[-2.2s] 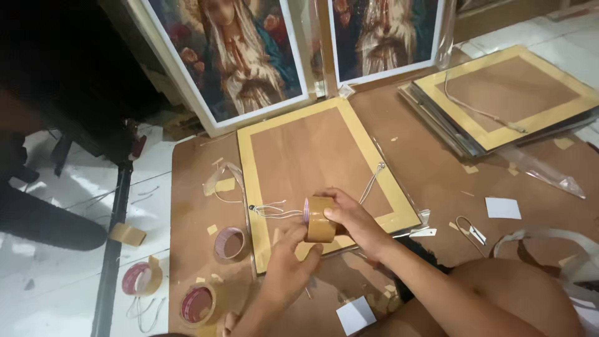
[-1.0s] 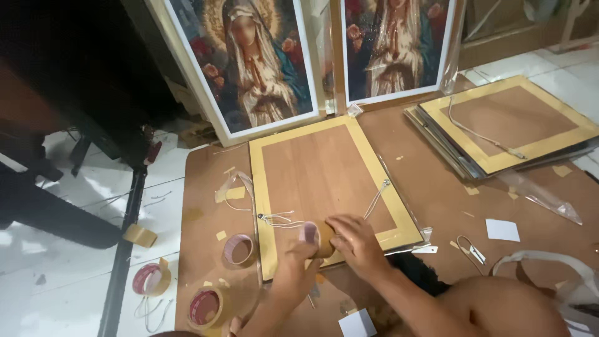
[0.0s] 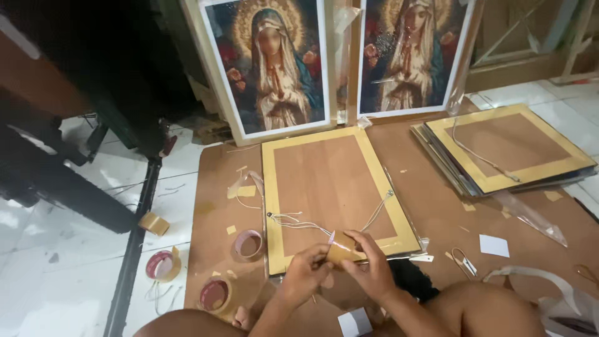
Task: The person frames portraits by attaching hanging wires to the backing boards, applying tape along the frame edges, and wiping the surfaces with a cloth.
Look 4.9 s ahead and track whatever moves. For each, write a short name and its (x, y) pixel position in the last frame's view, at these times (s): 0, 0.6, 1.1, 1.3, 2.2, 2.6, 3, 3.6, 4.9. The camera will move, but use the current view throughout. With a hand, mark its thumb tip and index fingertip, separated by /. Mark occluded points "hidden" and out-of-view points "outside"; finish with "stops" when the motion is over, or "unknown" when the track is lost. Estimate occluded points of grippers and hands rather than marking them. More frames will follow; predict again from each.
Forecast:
brown packing tape roll: (341, 249) (325, 227) (323, 217) (323, 219) (339, 231) (347, 238) (334, 239) (331, 229) (338, 231)
left hand: (333, 266)/(337, 255) (321, 244)/(324, 230) (325, 242)/(324, 232) (327, 242)/(328, 232) (336, 244)/(339, 224) (335, 256)/(342, 248) (329, 250)/(339, 233) (328, 242)/(332, 236) (330, 234)/(332, 239)
right hand: (344, 259)/(344, 232) (333, 231)/(332, 212) (336, 228)/(346, 223) (339, 225)/(347, 225) (338, 233)/(331, 214) (353, 214)/(342, 215) (342, 223)/(329, 226) (335, 235)/(333, 210) (341, 238)/(334, 210)

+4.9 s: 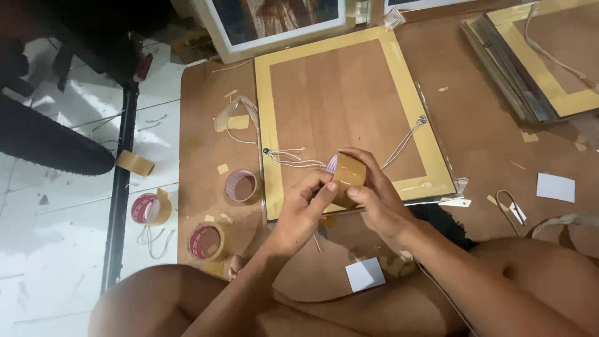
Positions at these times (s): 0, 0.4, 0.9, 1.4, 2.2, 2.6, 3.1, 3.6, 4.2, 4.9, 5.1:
brown packing tape roll: (346, 180) (354, 184) (352, 187) (358, 187) (327, 174) (317, 168) (331, 196) (332, 234) (328, 236) (326, 236) (319, 231)
left hand: (335, 186)/(338, 193) (345, 210)/(350, 190) (347, 212)/(354, 195) (350, 209)/(358, 185) (329, 189)/(331, 163) (331, 191)/(323, 164) (311, 177)/(322, 186) (307, 173)/(347, 199) (307, 177)/(346, 205) (314, 176)/(346, 200) (302, 168)/(334, 209)
right hand: (350, 189)/(343, 150) (365, 167)/(347, 163) (366, 156)/(347, 176) (357, 164)/(345, 156) (340, 189)/(342, 186) (337, 184)/(344, 190) (348, 202)/(362, 210) (349, 218)/(366, 215) (344, 223)/(360, 223) (344, 226)/(355, 227) (338, 212)/(345, 209)

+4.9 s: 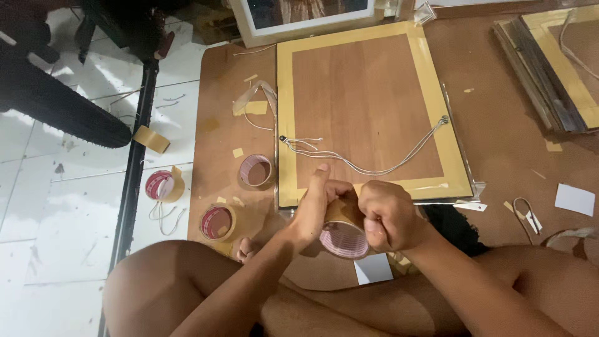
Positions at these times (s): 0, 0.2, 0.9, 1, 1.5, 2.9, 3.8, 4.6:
brown packing tape roll: (343, 228) (338, 222) (313, 222) (311, 222) (310, 221) (313, 216) (346, 182) (333, 211)
left hand: (337, 168)/(365, 194) (327, 158)/(354, 202) (322, 154)/(340, 194) (320, 157)/(334, 196) (321, 150)/(339, 191) (321, 152)/(338, 192) (347, 189)/(345, 162) (346, 192)/(346, 172)
right hand: (365, 219)/(375, 222) (361, 205)/(367, 203) (338, 202)/(325, 186) (337, 205)/(322, 189) (339, 202)/(328, 185) (336, 196)/(333, 194) (361, 161)/(363, 161) (354, 166)/(351, 161)

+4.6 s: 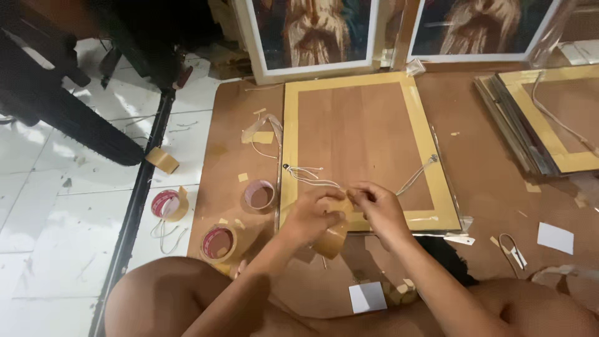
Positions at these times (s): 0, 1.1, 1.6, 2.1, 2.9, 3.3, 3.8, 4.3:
brown packing tape roll: (330, 234) (316, 227) (317, 224) (327, 229) (338, 228) (339, 229) (340, 237) (338, 235)
left hand: (343, 216)/(344, 198) (328, 199)/(331, 185) (331, 201)/(332, 180) (339, 210)/(338, 186) (343, 209)/(342, 188) (345, 213)/(346, 189) (350, 220)/(351, 195) (347, 219)/(349, 193)
right hand: (351, 192)/(348, 188) (334, 254)/(336, 253) (340, 243)/(337, 241) (349, 206)/(350, 201) (360, 195)/(359, 186) (351, 200)/(349, 196) (347, 209)/(346, 204) (348, 211)/(345, 205)

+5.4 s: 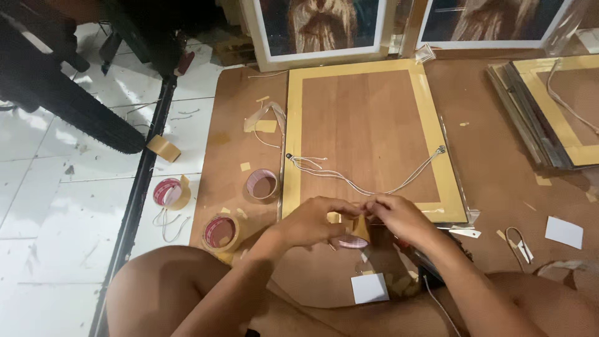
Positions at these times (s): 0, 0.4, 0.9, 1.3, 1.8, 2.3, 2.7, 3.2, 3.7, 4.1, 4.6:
brown packing tape roll: (354, 234) (347, 246) (347, 245) (341, 244) (349, 252) (362, 264) stops
white hanging cord: (365, 192) (365, 192) (365, 192) (365, 192) (365, 192) (365, 192) (365, 192) (334, 171) (379, 178) stops
small piece of brown tape: hidden hidden hidden hidden (318, 182) (332, 197) (344, 183) (342, 180) (284, 152) (265, 155) (263, 154)
left hand: (345, 230)/(358, 218) (351, 231)/(344, 220) (350, 233)/(352, 225) (353, 224)/(353, 218) (313, 181)/(314, 174) (332, 206)/(328, 186) (315, 179)/(306, 158) (301, 156)/(300, 156) (266, 166)/(266, 166) (260, 164)/(263, 167) (258, 162)/(262, 168)
right hand: (368, 213)/(363, 214) (365, 230)/(349, 216) (361, 247)/(345, 215) (361, 241)/(345, 210) (355, 236)/(351, 237) (338, 205)/(335, 195) (344, 185)/(345, 171) (344, 172)/(346, 169) (288, 149)/(286, 146) (269, 155)/(269, 154) (267, 155)/(267, 150)

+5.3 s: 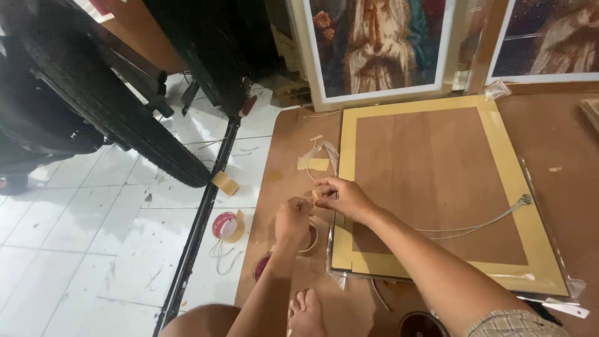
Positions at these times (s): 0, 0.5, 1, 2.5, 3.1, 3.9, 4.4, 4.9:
white hanging cord: (431, 234) (427, 235) (440, 233) (440, 253) (442, 258) (447, 250) (452, 253) (453, 251)
small piece of brown tape: (314, 197) (311, 201) (314, 200) (367, 214) (373, 215) (375, 221) stops
left hand: (307, 203)/(311, 208) (305, 206)/(309, 209) (307, 203)/(310, 208) (376, 227)/(377, 227) (384, 230)/(385, 235) (366, 223)/(366, 219) (366, 228)/(365, 227) (371, 225)/(364, 219)
right hand: (314, 205)/(316, 185) (315, 208)/(307, 183) (316, 205)/(307, 184) (379, 225)/(374, 222) (375, 223)/(378, 229) (380, 220)/(379, 226) stops

